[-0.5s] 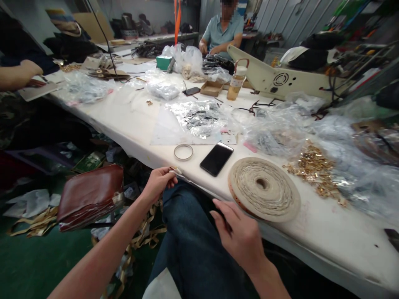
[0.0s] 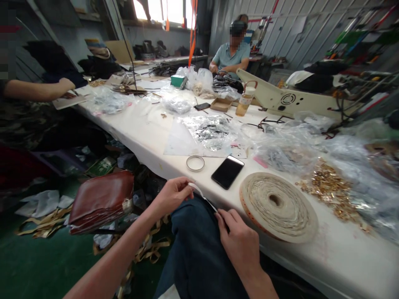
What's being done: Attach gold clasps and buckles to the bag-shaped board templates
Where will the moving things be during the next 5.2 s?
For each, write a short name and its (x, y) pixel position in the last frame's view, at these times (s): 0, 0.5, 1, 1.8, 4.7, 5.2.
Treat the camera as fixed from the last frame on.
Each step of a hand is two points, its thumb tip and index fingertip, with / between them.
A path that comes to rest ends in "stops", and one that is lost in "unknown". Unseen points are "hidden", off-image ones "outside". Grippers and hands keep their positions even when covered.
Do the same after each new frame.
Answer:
beige fabric strap: (195, 188) (182, 188) stops
thin white strip: (211, 205) (259, 258) (317, 293) outside stops
left hand: (196, 187)/(196, 189) (250, 256)/(260, 250) outside outside outside outside
right hand: (221, 214)/(219, 213) (279, 277)/(269, 269) outside outside outside outside

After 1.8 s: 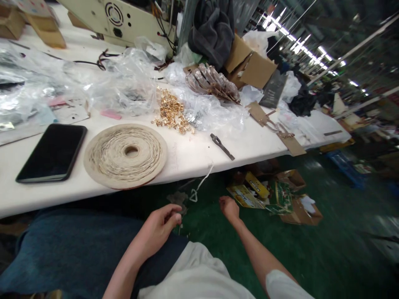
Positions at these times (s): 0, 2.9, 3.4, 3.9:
left hand: (182, 214)/(184, 211) (186, 214)/(186, 210) (183, 221)/(184, 218) (57, 239)/(67, 229)
right hand: (222, 202)/(219, 201) (230, 171)/(233, 172) (192, 210)/(193, 218) (173, 221)/(174, 225)

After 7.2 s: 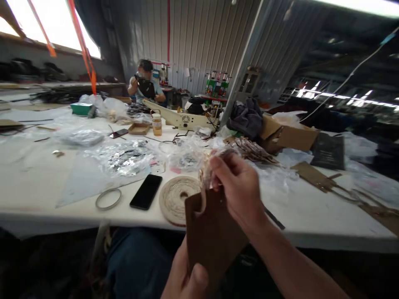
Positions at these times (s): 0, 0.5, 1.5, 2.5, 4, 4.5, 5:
brown bag-shaped panel with handle: (212, 237) (182, 221) (189, 217) (190, 212) stops
small gold clasp: hidden hidden hidden (225, 171) (187, 225) (188, 227) (187, 223)
right hand: (212, 155)/(212, 161) (174, 185)/(175, 170) (185, 177)/(184, 170) (225, 174)/(224, 171) (191, 231)/(186, 235) (191, 236)/(187, 236) (189, 229)/(185, 232)

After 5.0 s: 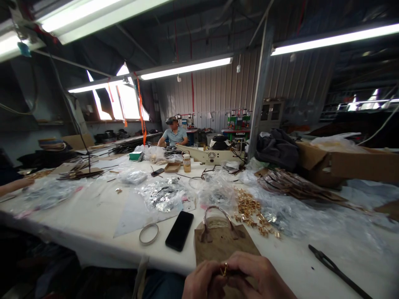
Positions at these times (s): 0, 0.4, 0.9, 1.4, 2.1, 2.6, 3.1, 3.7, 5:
brown bag-shaped panel with handle: (224, 248) (224, 248) (224, 248) (224, 248) (224, 248) (229, 267) (228, 267) (230, 265) (219, 266)
small gold clasp: (224, 269) (223, 268) (226, 270) (226, 268) (223, 268) (231, 239) (232, 246) (229, 247) (225, 235)
left hand: (222, 277)/(224, 278) (221, 277)/(229, 276) (226, 279)/(230, 275) (226, 276)/(229, 272) (222, 276)/(227, 273) (210, 254)/(201, 238) (212, 242)/(196, 227) (219, 241)/(214, 234) (216, 246)/(214, 238)
right hand: (227, 276)/(223, 280) (230, 277)/(225, 284) (234, 279)/(227, 284) (231, 271)/(223, 271) (229, 272)/(224, 281) (233, 242)/(230, 238) (232, 249)/(230, 239) (232, 251)/(229, 243) (227, 237)/(224, 235)

